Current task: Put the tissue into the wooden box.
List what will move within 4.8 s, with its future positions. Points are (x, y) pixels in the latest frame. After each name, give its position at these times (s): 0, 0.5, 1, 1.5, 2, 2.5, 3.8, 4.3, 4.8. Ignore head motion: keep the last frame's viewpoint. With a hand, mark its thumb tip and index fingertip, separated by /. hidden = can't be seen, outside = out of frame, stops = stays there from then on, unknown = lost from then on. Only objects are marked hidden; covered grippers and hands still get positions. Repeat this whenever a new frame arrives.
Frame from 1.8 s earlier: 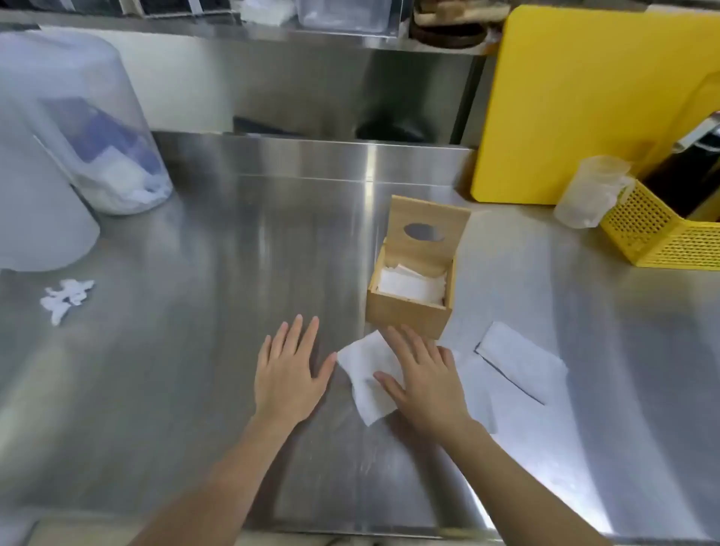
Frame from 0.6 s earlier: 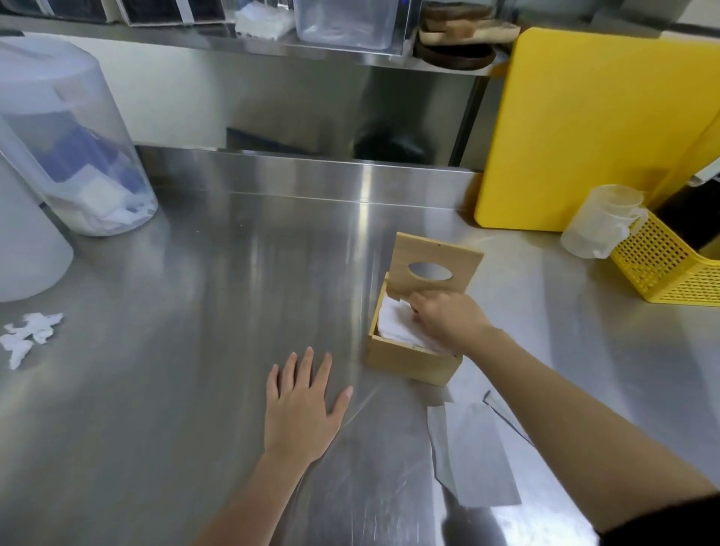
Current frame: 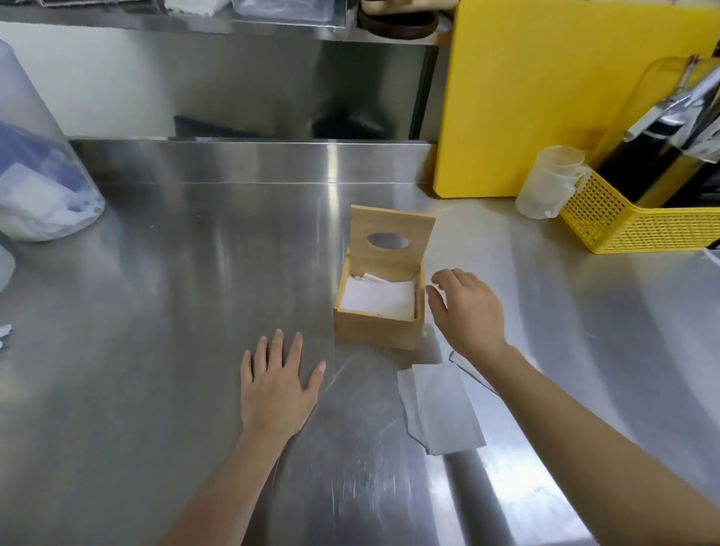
white tissue: (440, 408) (444, 409) (407, 356) (367, 297) (381, 293) (381, 293) hidden hidden hidden
white tissue: (470, 369) (470, 369) (470, 369) (470, 369) (470, 369) (492, 362) (374, 292) (370, 290) (363, 295)
left hand: (319, 362)/(295, 334) (384, 396)/(355, 351) (333, 372)/(305, 337) (327, 378)/(305, 363) (341, 386)/(321, 368) (431, 419)/(413, 389) (341, 362)/(321, 356) (340, 361)/(320, 354) (341, 360)/(322, 342)
right hand: (438, 288)/(441, 289) (446, 389)/(467, 394) (400, 333)/(400, 326) (376, 285)/(371, 279) (441, 282)/(441, 272) (512, 346)/(520, 334) (389, 276)/(391, 278) (380, 275)/(383, 265) (385, 296)/(368, 305)

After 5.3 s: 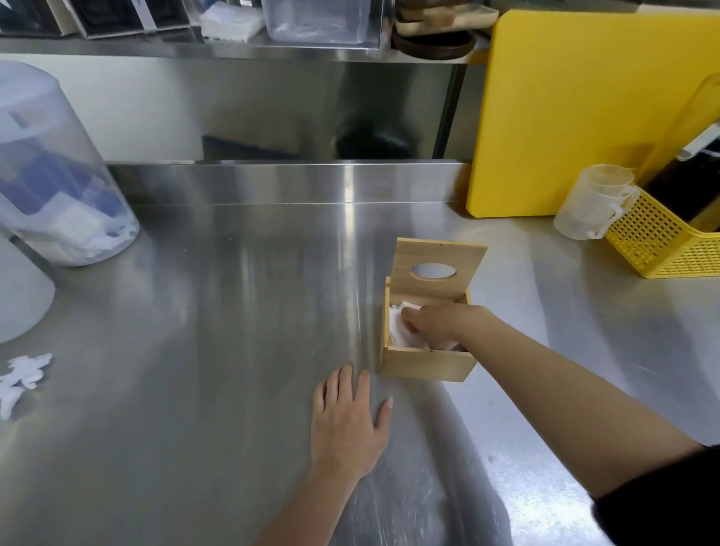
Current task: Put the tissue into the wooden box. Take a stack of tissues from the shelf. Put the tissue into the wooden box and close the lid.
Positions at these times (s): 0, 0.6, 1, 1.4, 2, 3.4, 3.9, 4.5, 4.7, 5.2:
white tissue: (407, 329) (428, 332) (428, 332) (428, 332) (428, 332) (428, 332) (428, 332) (428, 332) (428, 332) hidden
stack of white tissues: (232, 22) (232, 22) (232, 22) (232, 22) (236, 19) (251, 95) (335, 158) (448, 278) (436, 295) (427, 312)
left hand: (386, 399)/(363, 384) (352, 318)/(336, 302) (172, 50)/(187, 61) outside outside/(215, 10) (191, 36)/(231, 94) (289, 150)/(291, 161) (409, 271)/(403, 278) (401, 291)/(398, 299) (393, 307)/(391, 309)
right hand: (422, 339)/(409, 318) (391, 305)/(372, 267) (264, 95)/(270, 48) outside (221, 15)/(255, 10) (257, 71)/(259, 77) (355, 127)/(351, 135) (477, 265)/(486, 257) (463, 282)/(474, 280) (454, 294)/(455, 294)

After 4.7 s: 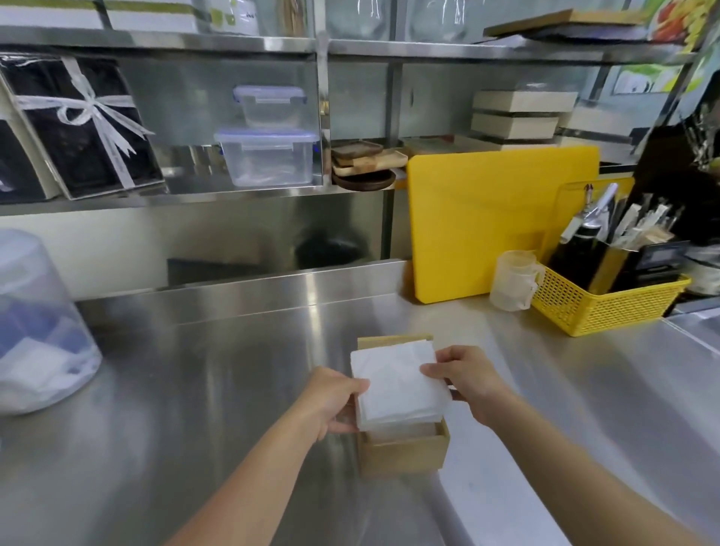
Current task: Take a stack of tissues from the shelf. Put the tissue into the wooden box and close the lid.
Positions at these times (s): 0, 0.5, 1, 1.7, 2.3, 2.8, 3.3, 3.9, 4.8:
stack of white tissues: (399, 384) (395, 400) (395, 402) (397, 408) (400, 412) (399, 412) (397, 404) (397, 404) hidden
left hand: (368, 386)/(366, 393) (364, 402)/(362, 404) (367, 398)/(362, 395) (364, 408)/(355, 382) (386, 420)/(379, 396) (379, 422)/(373, 404) (339, 335)/(357, 369) (362, 406)/(358, 369) (392, 407)/(370, 371)
right hand: (419, 369)/(428, 365) (416, 380)/(417, 379) (425, 383)/(420, 376) (420, 383)/(419, 376) (423, 409)/(415, 394) (427, 402)/(431, 408) (442, 329)/(425, 363) (432, 397)/(425, 368) (420, 425)/(423, 416)

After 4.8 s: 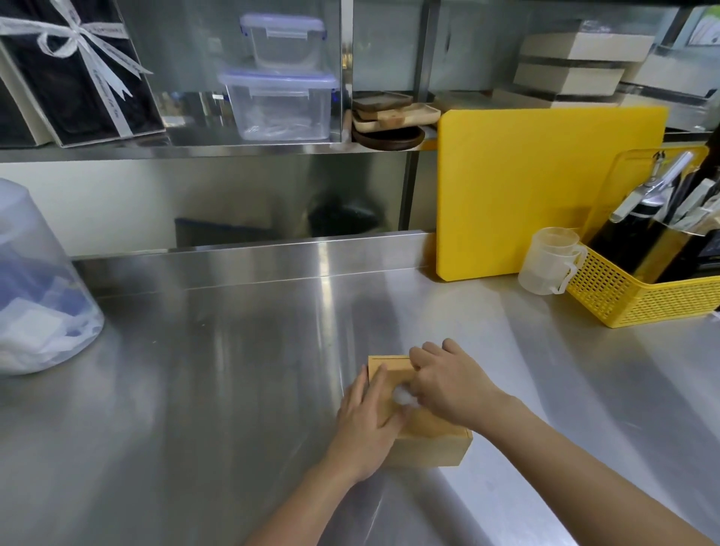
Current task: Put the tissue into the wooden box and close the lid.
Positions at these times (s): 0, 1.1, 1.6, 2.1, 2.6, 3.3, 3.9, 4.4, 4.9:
left hand: (409, 399)/(386, 357) (408, 404)/(387, 361) (408, 404)/(389, 363) (408, 403)/(389, 363) (411, 416)/(400, 362) (407, 406)/(408, 407) (421, 417)/(415, 388) (416, 398)/(420, 388) (400, 394)/(395, 388)
right hand: (439, 420)/(444, 413) (405, 383)/(414, 386) (414, 391)/(418, 395) (425, 388)/(427, 392) (431, 420)/(431, 423) (445, 414)/(441, 413) (438, 405)/(434, 404) (449, 382)/(441, 374) (454, 380)/(450, 376)

